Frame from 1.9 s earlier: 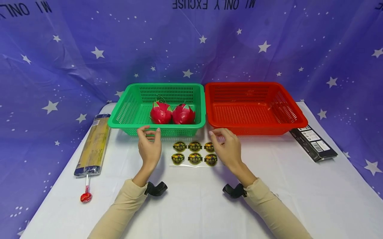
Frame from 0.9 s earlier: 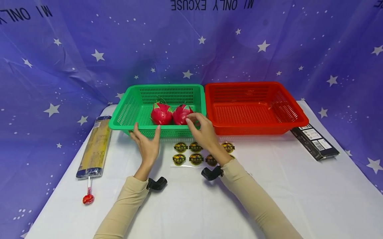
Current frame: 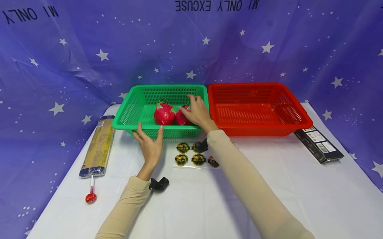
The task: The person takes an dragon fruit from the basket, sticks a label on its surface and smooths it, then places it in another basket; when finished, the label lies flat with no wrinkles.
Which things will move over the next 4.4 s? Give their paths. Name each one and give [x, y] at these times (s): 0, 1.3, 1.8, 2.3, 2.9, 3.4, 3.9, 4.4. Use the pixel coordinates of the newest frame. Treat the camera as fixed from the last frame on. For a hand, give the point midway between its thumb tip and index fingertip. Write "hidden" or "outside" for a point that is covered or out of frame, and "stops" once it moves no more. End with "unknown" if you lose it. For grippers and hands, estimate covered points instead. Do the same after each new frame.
right hand: [182, 101] [179, 111] [178, 111] [178, 112] [177, 115] [177, 114] [178, 109] [180, 106]

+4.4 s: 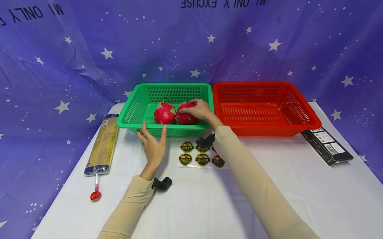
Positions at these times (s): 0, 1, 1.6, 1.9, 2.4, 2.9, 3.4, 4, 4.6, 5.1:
pink dragon fruit: [187, 114] [191, 108] [200, 141] [201, 165] [201, 189] [202, 194] stops
left hand: [153, 124] [153, 124] [153, 124] [153, 124] [153, 124] [153, 125] [153, 125] [161, 130] [184, 149] [185, 150]
right hand: [184, 105] [195, 100] [205, 141] [207, 166] [208, 188] [210, 193] [212, 192] [220, 182] [212, 162] [196, 144]

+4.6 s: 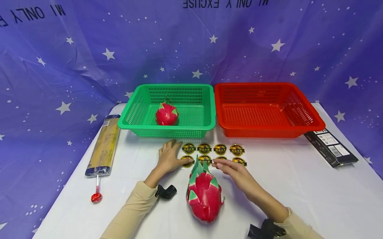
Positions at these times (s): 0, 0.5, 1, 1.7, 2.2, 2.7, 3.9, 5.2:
round black and gold label: [189, 148] [189, 148] [189, 148] [189, 148] [189, 148] [189, 147] [199, 147] [221, 195]
right hand: [215, 164] [197, 145] [191, 137] [190, 139] [191, 144] [190, 143] [198, 144] [216, 191]

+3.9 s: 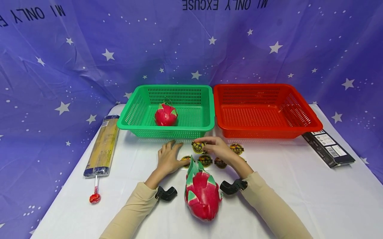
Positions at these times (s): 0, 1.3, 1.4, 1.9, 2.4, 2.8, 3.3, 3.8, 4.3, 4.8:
round black and gold label: [198, 147] [220, 194] [220, 196] [217, 201] [215, 199] stops
left hand: [185, 153] [182, 147] [185, 151] [202, 189] [203, 194] unknown
right hand: [197, 144] [216, 191] [215, 194] [212, 198] [208, 195] [207, 196] [208, 197] [205, 207] [206, 211] [206, 211]

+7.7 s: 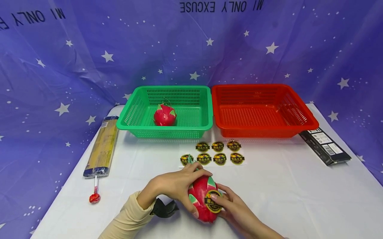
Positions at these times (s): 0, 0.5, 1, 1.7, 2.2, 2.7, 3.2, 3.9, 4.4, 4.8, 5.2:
pink dragon fruit: [203, 197] [206, 196] [207, 195] [216, 189] [236, 175] [253, 143] [249, 118] [231, 107] [231, 114] stops
round black and gold label: [214, 201] [216, 201] [218, 201] [228, 195] [249, 182] [266, 151] [259, 123] [232, 106] [231, 109] stops
left hand: [205, 197] [207, 197] [209, 196] [214, 188] [211, 171] [217, 150] [223, 126] [224, 123] stops
right hand: [213, 190] [210, 189] [213, 189] [222, 182] [244, 169] [263, 141] [259, 112] [237, 98] [235, 105] [232, 110] [235, 106]

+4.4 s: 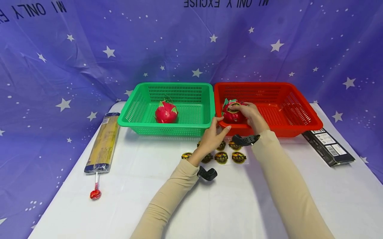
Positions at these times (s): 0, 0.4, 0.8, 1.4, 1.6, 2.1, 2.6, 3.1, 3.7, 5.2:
left hand: [227, 122] [227, 122] [226, 122] [226, 122] [226, 123] [218, 134] [179, 135] [136, 123] stops
right hand: [237, 104] [234, 108] [238, 105] [246, 102] [250, 102] [252, 109] [230, 120] [209, 130] [187, 127] [166, 104]

